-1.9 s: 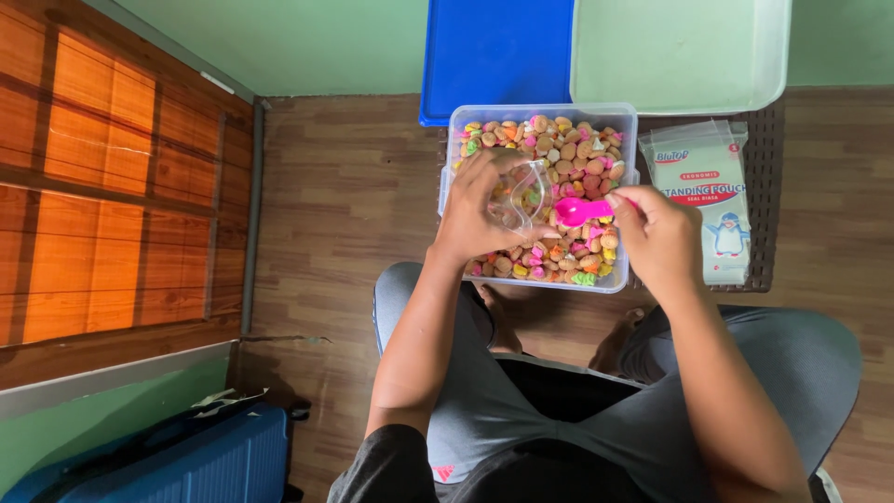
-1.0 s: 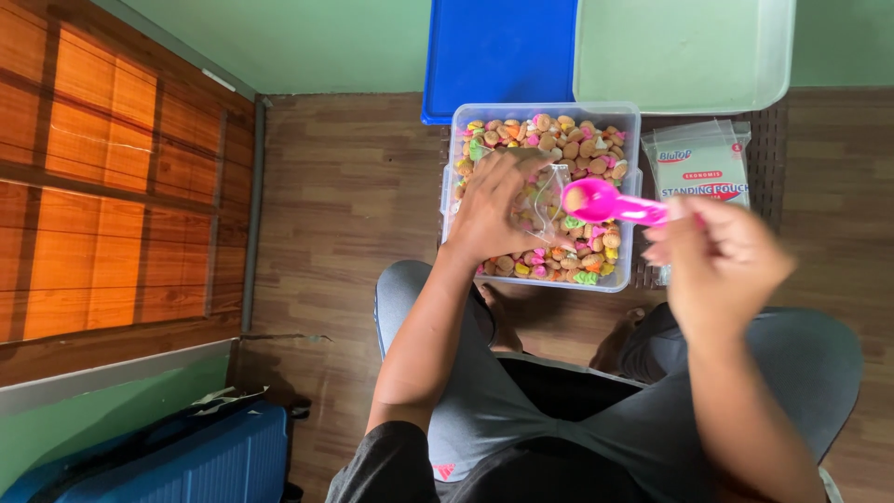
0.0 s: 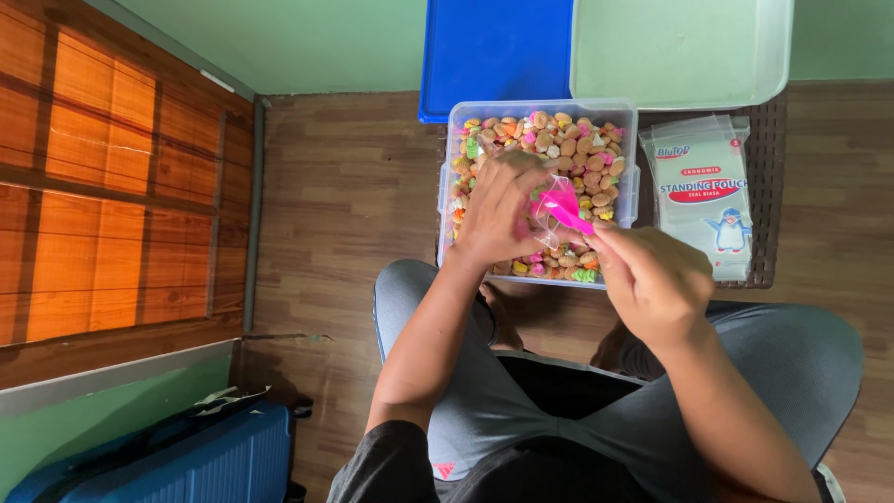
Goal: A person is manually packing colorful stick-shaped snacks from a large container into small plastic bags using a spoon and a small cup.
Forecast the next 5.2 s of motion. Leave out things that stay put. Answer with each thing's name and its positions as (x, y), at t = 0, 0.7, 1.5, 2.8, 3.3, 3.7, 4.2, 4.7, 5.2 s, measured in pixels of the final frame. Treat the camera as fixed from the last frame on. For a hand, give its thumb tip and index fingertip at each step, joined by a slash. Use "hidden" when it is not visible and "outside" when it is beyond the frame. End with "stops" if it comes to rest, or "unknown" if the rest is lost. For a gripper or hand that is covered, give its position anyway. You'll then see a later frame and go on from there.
pink plastic spoon: (573, 218) (620, 217) (587, 231) stops
small clear plastic bag of snacks: (548, 207) (526, 201) (522, 204) (581, 197) (606, 185) (593, 175) (605, 179) (613, 189) (605, 188)
left hand: (576, 231)/(558, 166) (556, 220)/(539, 158) (505, 169)/(547, 159) (563, 196)/(558, 187) (599, 234)/(589, 153) (596, 222)/(579, 156) (581, 222)/(567, 169) (593, 230)/(594, 176) (587, 228)/(573, 180)
right hand: (601, 234)/(597, 226) (689, 233)/(691, 220) (613, 199)/(625, 174) (619, 200)/(616, 190) (625, 200)/(626, 192) (618, 203)/(623, 188) (570, 239)/(591, 213) (569, 240)/(576, 201) (575, 241)/(595, 207)

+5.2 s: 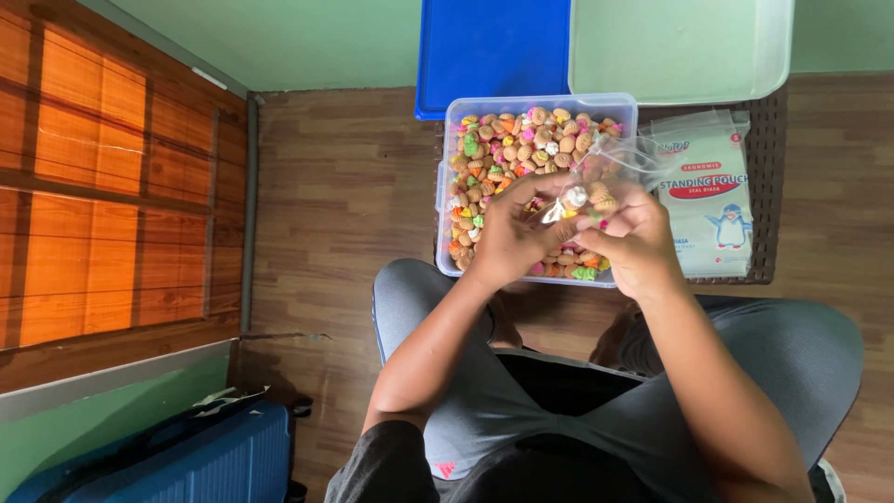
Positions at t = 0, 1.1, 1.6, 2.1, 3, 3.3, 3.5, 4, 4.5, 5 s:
left hand: (586, 224)/(571, 176) (571, 227)/(563, 168) (521, 176)/(513, 128) (560, 196)/(555, 171) (593, 248)/(570, 169) (591, 243)/(563, 168) (597, 244)/(569, 170) (590, 231)/(562, 165) (588, 249)/(570, 181) (600, 248)/(564, 180)
right hand: (574, 237)/(593, 202) (603, 207)/(634, 156) (629, 186)/(629, 194) (653, 194)/(646, 196) (647, 196)/(644, 207) (664, 189)/(651, 212) (655, 187)/(636, 185) (666, 178)/(635, 169) (656, 179)/(636, 177) (677, 182)/(663, 195)

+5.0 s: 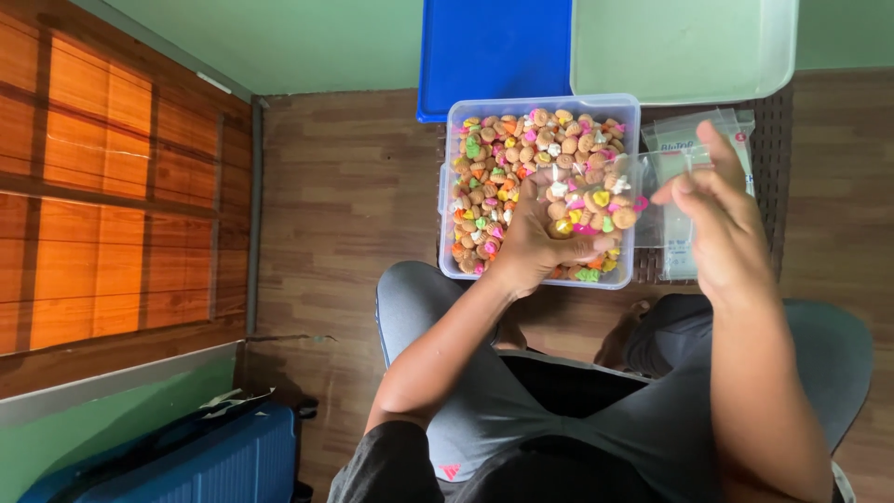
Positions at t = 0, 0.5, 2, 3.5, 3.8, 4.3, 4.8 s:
pink plastic spoon: (598, 224) (598, 224) (598, 224) (609, 181) (594, 188) stops
small clear plastic bag of snacks: (608, 197) (598, 195) (524, 201) (484, 186) (502, 192) (483, 188) (462, 196)
left hand: (602, 251)/(565, 183) (588, 249)/(514, 134) (558, 227)/(523, 155) (519, 225)/(480, 139) (538, 239)/(503, 148) (520, 232)/(491, 141) (395, 163)/(476, 126)
right hand: (680, 185)/(665, 198) (663, 186)/(643, 169) (659, 191)/(650, 162) (643, 178)/(646, 184) (618, 190)/(621, 191) (605, 198)/(600, 205) (624, 179)/(627, 178)

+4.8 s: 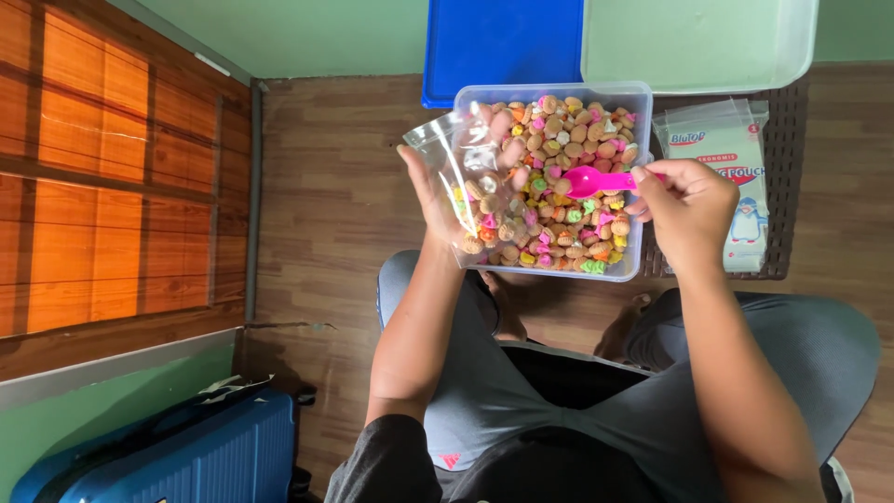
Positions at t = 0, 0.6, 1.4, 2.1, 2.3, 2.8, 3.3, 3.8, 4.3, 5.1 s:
pink plastic spoon: (603, 182) (668, 169) (663, 162) (607, 177) (607, 176) (598, 182) (611, 175) (666, 169) (666, 162) (669, 148)
small clear plastic bag of snacks: (469, 184) (553, 236) (531, 217) (471, 187) (469, 187) (481, 191) (495, 194) (551, 231) (553, 229) (526, 205)
left hand: (402, 150)/(485, 113) (544, 174)/(624, 225) (502, 156)/(595, 194) (415, 148)/(493, 111) (409, 140)/(503, 112) (435, 134)/(514, 126) (463, 146)/(538, 137) (533, 172)/(620, 214) (539, 170)/(620, 211) (488, 150)/(584, 156)
right hand: (635, 170)/(638, 170) (735, 165)/(751, 161) (718, 162)/(726, 158) (624, 177)/(624, 177) (627, 176)/(628, 177) (626, 180)/(628, 176) (649, 169)/(650, 166) (728, 165)/(738, 166) (729, 160)/(740, 158) (729, 147)/(737, 151)

